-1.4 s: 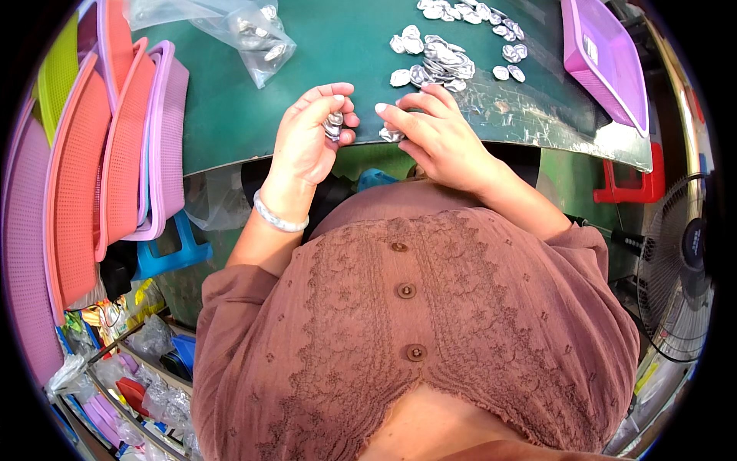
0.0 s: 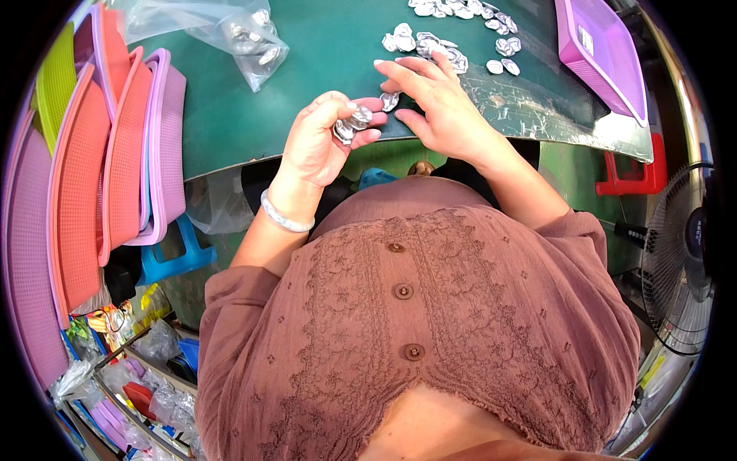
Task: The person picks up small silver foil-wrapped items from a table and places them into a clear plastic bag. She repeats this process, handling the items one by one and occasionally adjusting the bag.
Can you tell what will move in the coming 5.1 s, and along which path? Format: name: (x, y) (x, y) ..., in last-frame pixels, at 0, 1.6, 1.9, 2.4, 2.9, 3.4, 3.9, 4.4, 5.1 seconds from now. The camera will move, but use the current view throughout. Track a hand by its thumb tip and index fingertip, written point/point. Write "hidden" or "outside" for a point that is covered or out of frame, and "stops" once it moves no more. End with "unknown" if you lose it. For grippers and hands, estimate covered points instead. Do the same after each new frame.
handful of silver oval pieces: (344, 130) (356, 120) (354, 123) (351, 123) (352, 125) (354, 126) (358, 125) (356, 117) (363, 123)
silver oval piece: (389, 100) (386, 100) (369, 106) hidden hidden hidden hidden hidden hidden
silver oval piece: (395, 75) (395, 75) (395, 75) (384, 78) (375, 93) (378, 90) (383, 91) (383, 95) (376, 104)
left hand: (347, 102)/(351, 105) (373, 100)/(380, 83) (362, 98)/(373, 88) (356, 95)/(366, 88) (356, 86)/(368, 89) (358, 87)/(370, 89) (364, 91)/(376, 87) (373, 105)/(370, 76) (368, 90)/(374, 85)
right hand: (403, 109)/(381, 66) (415, 90)/(412, 35) (409, 84)/(397, 42) (393, 85)/(386, 41) (390, 100)/(376, 42) (404, 90)/(400, 35) (403, 89)/(401, 41) (403, 100)/(405, 34) (401, 107)/(398, 43)

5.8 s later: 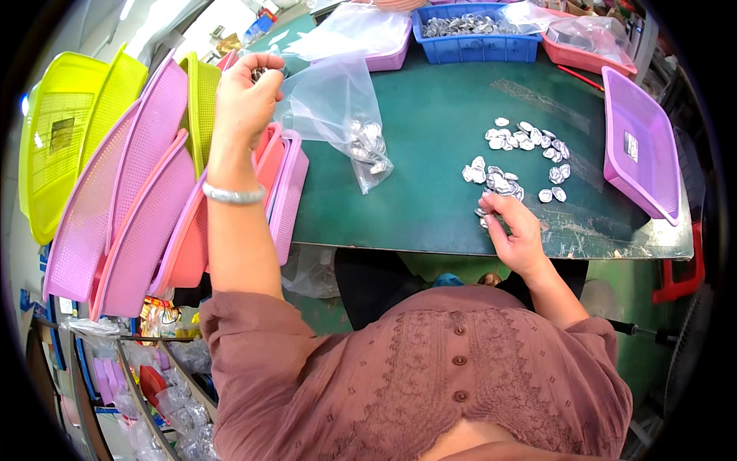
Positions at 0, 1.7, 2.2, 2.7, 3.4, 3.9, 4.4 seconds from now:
silver oval piece: hidden (485, 223) (485, 223) (485, 223) (485, 223) (464, 222) (462, 217)
right hand: (491, 217)/(488, 198) (509, 206)/(505, 190) (510, 209)/(502, 194) (504, 223)/(496, 204) (496, 228)/(492, 207) (479, 226)/(477, 201) (476, 221)/(474, 195)

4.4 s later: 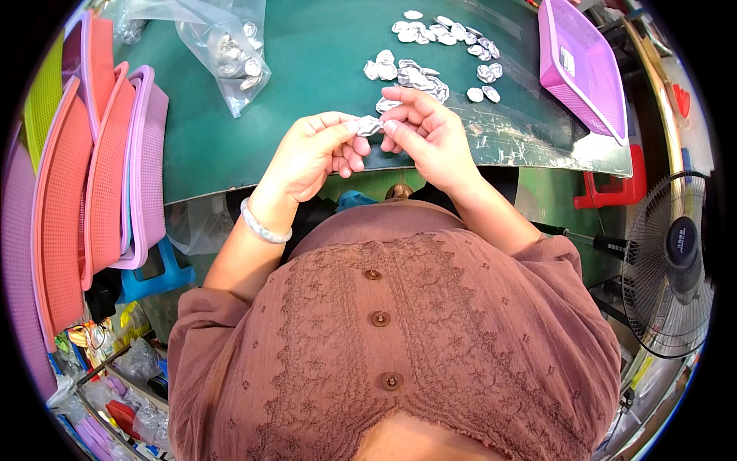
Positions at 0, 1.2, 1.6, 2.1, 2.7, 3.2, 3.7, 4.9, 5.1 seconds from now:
silver oval piece: (367, 126) (366, 126) (366, 125) (367, 133) (343, 137) stops
silver oval piece: hidden hidden hidden hidden (375, 96) (370, 92) (367, 90) (366, 115) (365, 116)
left hand: (352, 121)/(364, 129) (349, 120)/(363, 126) (349, 119)/(365, 123) (359, 133)/(367, 115) (337, 116)/(352, 117) (346, 116)/(357, 112) (345, 116)/(356, 111) (346, 113)/(351, 119) (344, 109)/(351, 120)
right hand: (390, 126)/(383, 95) (390, 129)/(384, 98) (390, 128)/(384, 98) (390, 133)/(389, 93) (397, 118)/(392, 83) (384, 100)/(379, 74) (374, 96)/(367, 67) (383, 122)/(370, 75) (384, 121)/(373, 78)

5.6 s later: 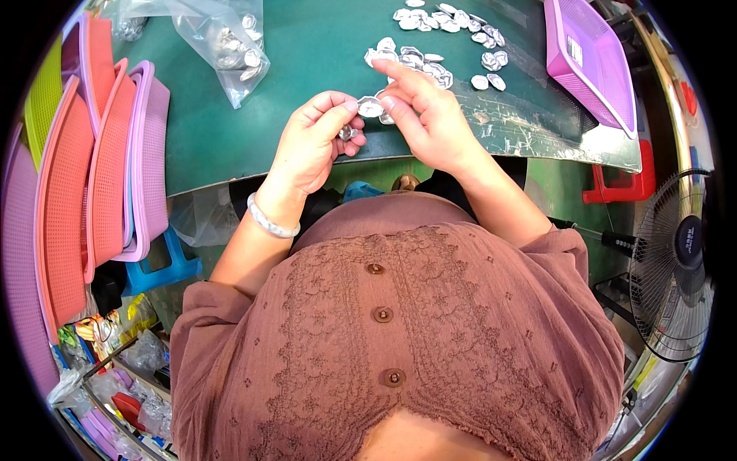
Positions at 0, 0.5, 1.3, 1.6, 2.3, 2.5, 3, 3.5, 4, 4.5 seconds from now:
silver oval piece: (370, 107) (344, 117) hidden hidden hidden hidden hidden hidden hidden hidden
silver oval piece: (387, 118) (387, 118) (379, 115) (376, 115) (375, 121) (361, 114) hidden hidden hidden hidden
silver oval piece: (382, 97) (382, 97) (382, 97) (382, 97) (382, 97) (382, 99) (376, 102) (366, 107) stops
left hand: (348, 102)/(357, 108) (326, 103)/(336, 100) (360, 112)/(372, 113) (359, 111)/(371, 112) (370, 125)/(372, 95) (354, 114)/(366, 95) (349, 100)/(360, 98) (346, 101)/(353, 104) (348, 99)/(356, 111) (348, 98)/(358, 106)
right hand: (390, 100)/(380, 63) (404, 120)/(383, 79) (392, 120)/(385, 69) (401, 116)/(391, 65) (398, 108)/(386, 65) (394, 107)/(380, 68) (393, 107)/(386, 61) (390, 111)/(387, 59) (386, 111)/(382, 61) (397, 88)/(394, 43)

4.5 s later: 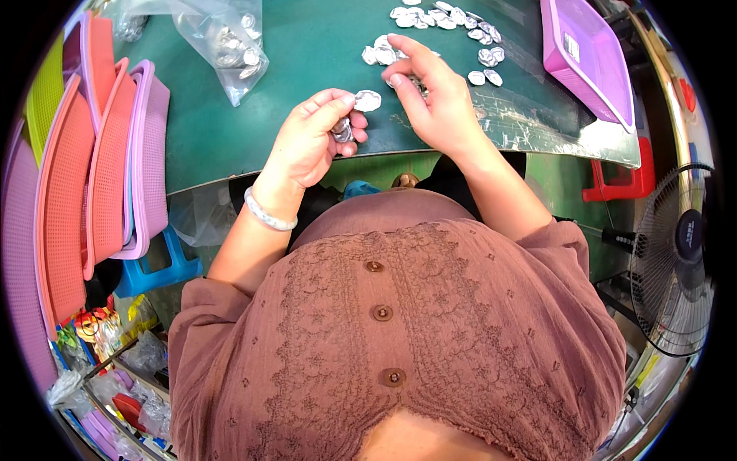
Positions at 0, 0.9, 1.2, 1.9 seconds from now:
silver oval piece: hidden (374, 79) (366, 88) (365, 101)
left hand: (347, 95)/(356, 102) (330, 93)/(348, 95) (342, 92)/(355, 97) (351, 99)/(364, 110)
right hand: (395, 84)/(392, 40) (384, 86)/(375, 47) (382, 93)/(374, 48) (382, 99)/(375, 54)

